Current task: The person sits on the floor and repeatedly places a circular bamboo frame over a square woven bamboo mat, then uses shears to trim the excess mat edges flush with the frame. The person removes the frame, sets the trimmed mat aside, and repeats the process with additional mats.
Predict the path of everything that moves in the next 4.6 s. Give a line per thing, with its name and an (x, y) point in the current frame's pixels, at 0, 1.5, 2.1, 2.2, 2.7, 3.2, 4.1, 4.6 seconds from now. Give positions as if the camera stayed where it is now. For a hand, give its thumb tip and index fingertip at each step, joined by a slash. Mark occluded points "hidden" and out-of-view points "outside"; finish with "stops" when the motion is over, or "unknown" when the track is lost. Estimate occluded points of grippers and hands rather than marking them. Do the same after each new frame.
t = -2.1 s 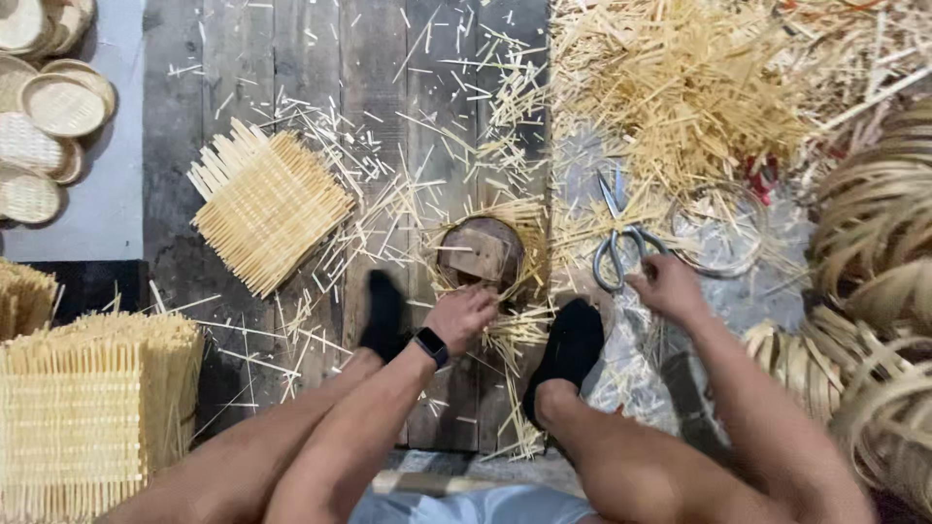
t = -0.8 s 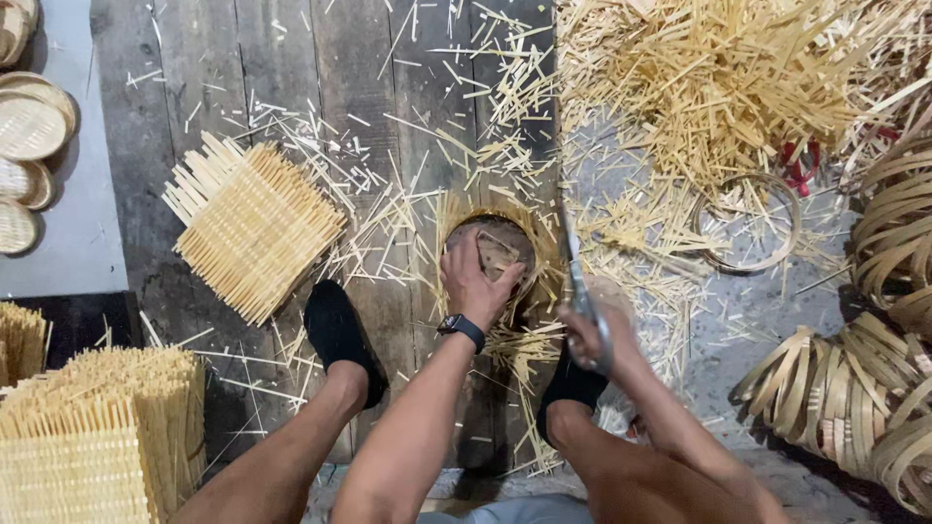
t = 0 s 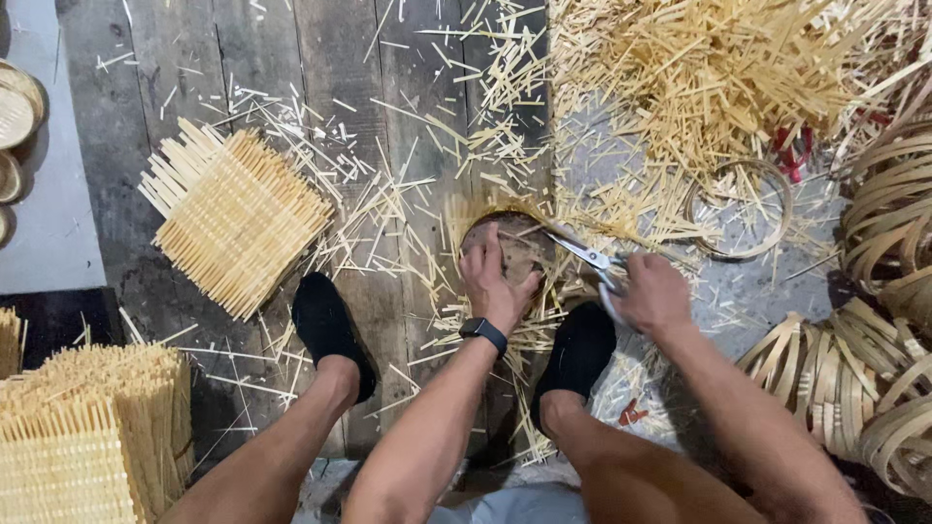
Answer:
large metal shears: (594, 262) (584, 244) (566, 238) (570, 242) (579, 243) (581, 242) (573, 250) (651, 222)
round wooden mold with block handle: (504, 253) (505, 267) (499, 256) (495, 259) (494, 259) (503, 257) (508, 269) (504, 276)
round woven bamboo tray with rim: (504, 247) (516, 262) (511, 251) (506, 254) (506, 254) (517, 252) (521, 261) (515, 269)
left hand: (533, 280)/(491, 225) (516, 306)/(521, 235) (521, 284)/(491, 227) (511, 288)/(486, 230) (497, 299)/(501, 234) (534, 287)/(504, 225) (518, 311)/(537, 254) (480, 234)/(472, 230)
right hand: (600, 284)/(630, 263) (597, 268)/(624, 243) (586, 260)/(609, 238) (584, 258)/(609, 234) (596, 256)/(617, 243) (599, 260)/(623, 247) (591, 266)/(617, 245) (637, 257)/(691, 228)

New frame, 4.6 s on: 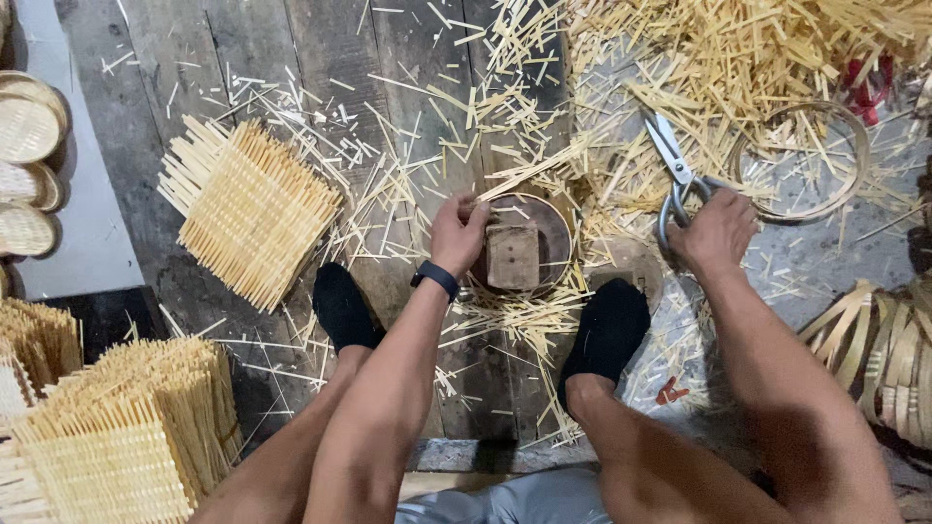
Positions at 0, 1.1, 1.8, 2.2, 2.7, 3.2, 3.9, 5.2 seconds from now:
round wooden mold with block handle: (520, 247) (530, 254) (523, 250) (521, 250) (528, 255) (590, 264) (520, 259) (500, 234)
round woven bamboo tray with rim: (523, 243) (529, 251) (522, 250) (519, 246) (506, 236) (451, 251) outside outside
square woven bamboo mat: (255, 213) (255, 213) (255, 213) (255, 213) (255, 213) (255, 213) (255, 213) (273, 196)
left hand: (489, 207)/(482, 202) (483, 218)/(478, 216) (506, 288)/(507, 283) (495, 281)/(493, 271) (488, 239)/(489, 218) (408, 251)/(401, 247) (482, 235)/(479, 232) (293, 232)/(283, 217)
right hand: (666, 219)/(727, 183) (607, 258)/(606, 257) (566, 263)/(570, 269) (568, 259)/(568, 258) (524, 272)/(545, 237) (616, 277)/(601, 241) (554, 263)/(536, 239) (582, 266)/(569, 276)

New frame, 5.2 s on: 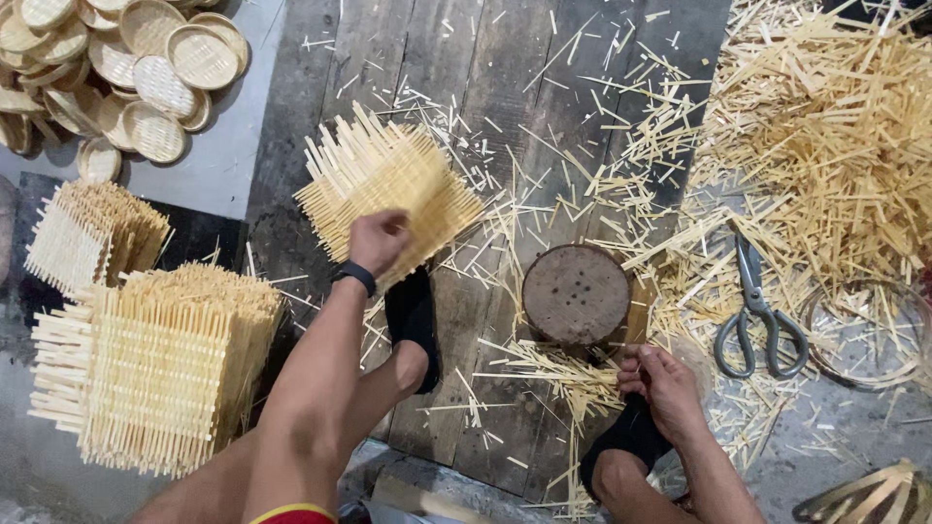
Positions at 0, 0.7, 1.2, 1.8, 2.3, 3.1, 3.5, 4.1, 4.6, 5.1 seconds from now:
square woven bamboo mat: (396, 192) (568, 268) (521, 169) (381, 134) (411, 201) stops
woven bamboo mat: (408, 204) (575, 294) (594, 286) (601, 280) (588, 280) (616, 307) stops
thin bamboo ring frame: (865, 333) (865, 333) (865, 333) (865, 333) (865, 333) (865, 333) outside (687, 462) (662, 405) (644, 364)
left hand: (406, 227)/(403, 212) (566, 358)/(575, 332) (530, 210)/(488, 121) (343, 130)/(283, 97) (530, 284)/(522, 271) (485, 266)/(459, 239) (496, 260)/(471, 227) (734, 265)/(689, 367) (559, 222)/(587, 266) (610, 253)/(576, 288)
right hand: (647, 348)/(628, 354) (615, 317)/(635, 307) (625, 319)/(643, 304) (628, 319)/(644, 298) (620, 314)/(638, 303) (838, 397)/(855, 380) (895, 413)/(902, 409) (700, 395)/(728, 381) (806, 317)/(752, 294) (761, 319)/(730, 359)

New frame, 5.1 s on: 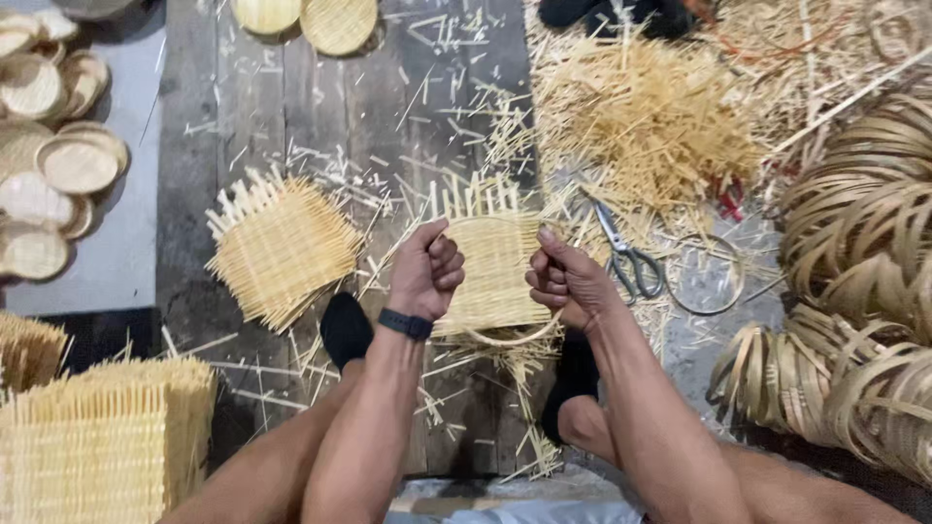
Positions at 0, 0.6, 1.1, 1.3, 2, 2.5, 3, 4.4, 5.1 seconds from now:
large metal shears: (622, 250) (622, 250) (622, 250) (622, 250) (622, 250) (622, 250) (622, 250) (612, 287) (562, 293)
round wooden mold with block handle: hidden hidden hidden hidden hidden hidden hidden (470, 270) (491, 286)
woven bamboo mat: (492, 268) (492, 268) (492, 268) (492, 268) (492, 268) (488, 240) (476, 274) (478, 253) (494, 273)
thin bamboo ring frame: (498, 298) (478, 284) (481, 282) (483, 281) (486, 286) (497, 287) (490, 302) (464, 284) (486, 301)
left hand: (441, 220)/(425, 254) (426, 274)/(421, 271) (434, 281)/(425, 276) (435, 284)/(424, 281) (437, 282)/(429, 278) (472, 233)/(473, 233) (473, 237)/(468, 245) (495, 277)/(464, 241) (514, 303)/(476, 256)
right hand: (549, 229)/(543, 265) (516, 264)/(520, 257) (517, 266)/(521, 260) (521, 266)/(525, 260) (517, 267)/(518, 263) (461, 319)/(459, 276) (485, 235)/(490, 247) (600, 321)/(615, 326) (569, 306)/(590, 297)

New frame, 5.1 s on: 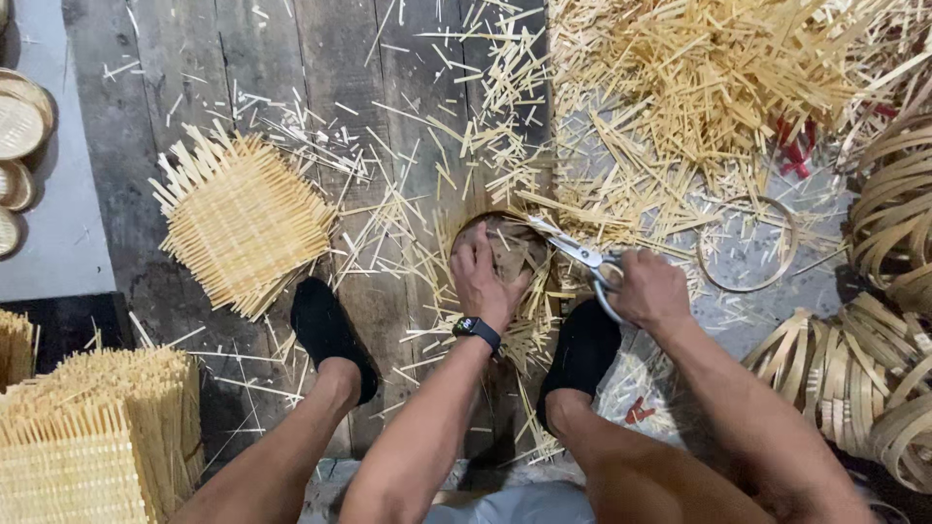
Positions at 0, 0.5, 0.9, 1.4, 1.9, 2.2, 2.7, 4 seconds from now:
large metal shears: (588, 261) (575, 245) (570, 247) (567, 234) (571, 235) (568, 243) (558, 239) (561, 245)
left hand: (527, 275)/(482, 221) (519, 286)/(513, 225) (542, 279)/(495, 225) (522, 309)/(530, 241) (515, 306)/(519, 233) (513, 283)/(501, 231) (498, 288)/(515, 238) (488, 309)/(515, 243)
right hand: (594, 279)/(622, 266) (584, 269)/(616, 243) (580, 267)/(608, 241) (592, 248)/(613, 235) (592, 247)/(608, 230) (573, 262)/(607, 228) (576, 253)/(603, 239) (597, 266)/(611, 244)

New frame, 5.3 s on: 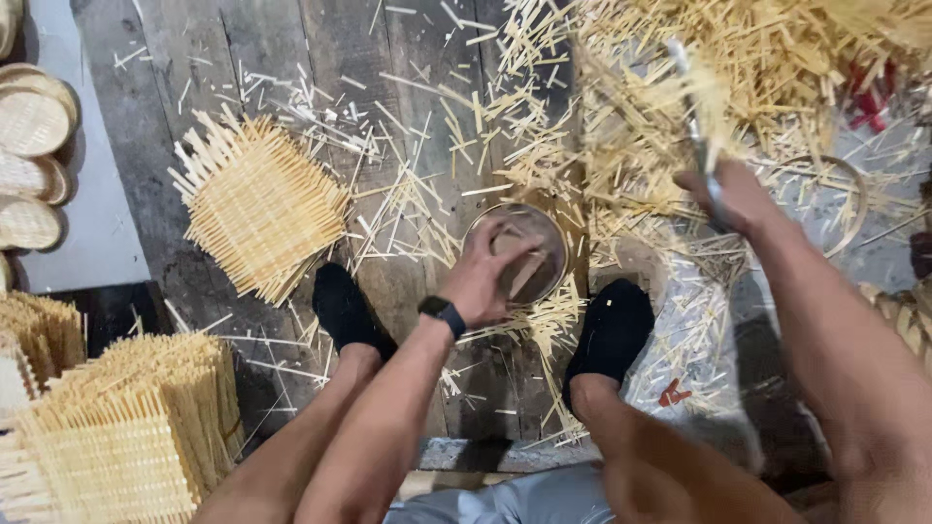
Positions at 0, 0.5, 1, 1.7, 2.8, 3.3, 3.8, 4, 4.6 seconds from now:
large metal shears: (702, 146) (730, 169) (692, 161) stops
round wooden mold with block handle: (515, 255) (507, 259) (525, 264) (537, 267) (520, 245) (536, 247) (607, 266) (590, 268) (499, 237)
woven bamboo mat: (515, 255) (510, 256) (528, 261) (539, 265) (519, 245) (512, 234) (460, 207) outside hidden
thin bamboo ring frame: (515, 255) (510, 256) (528, 261) (539, 265) (519, 245) (512, 234) (460, 207) outside hidden
left hand: (506, 299)/(538, 236) (485, 225)/(471, 214) (507, 231)/(498, 217) (512, 202)/(508, 199) (495, 271)/(498, 280) (490, 229)/(499, 217) (425, 212)/(426, 219) (438, 177)/(439, 182) (347, 235)/(319, 204)
right hand: (677, 184)/(691, 203) (720, 186)/(755, 192) (602, 241)/(608, 226) (586, 261)/(594, 258) (560, 262)/(565, 264) (535, 253)/(533, 243) (633, 264)/(605, 256) (615, 270)/(588, 264) (562, 279)/(555, 273)

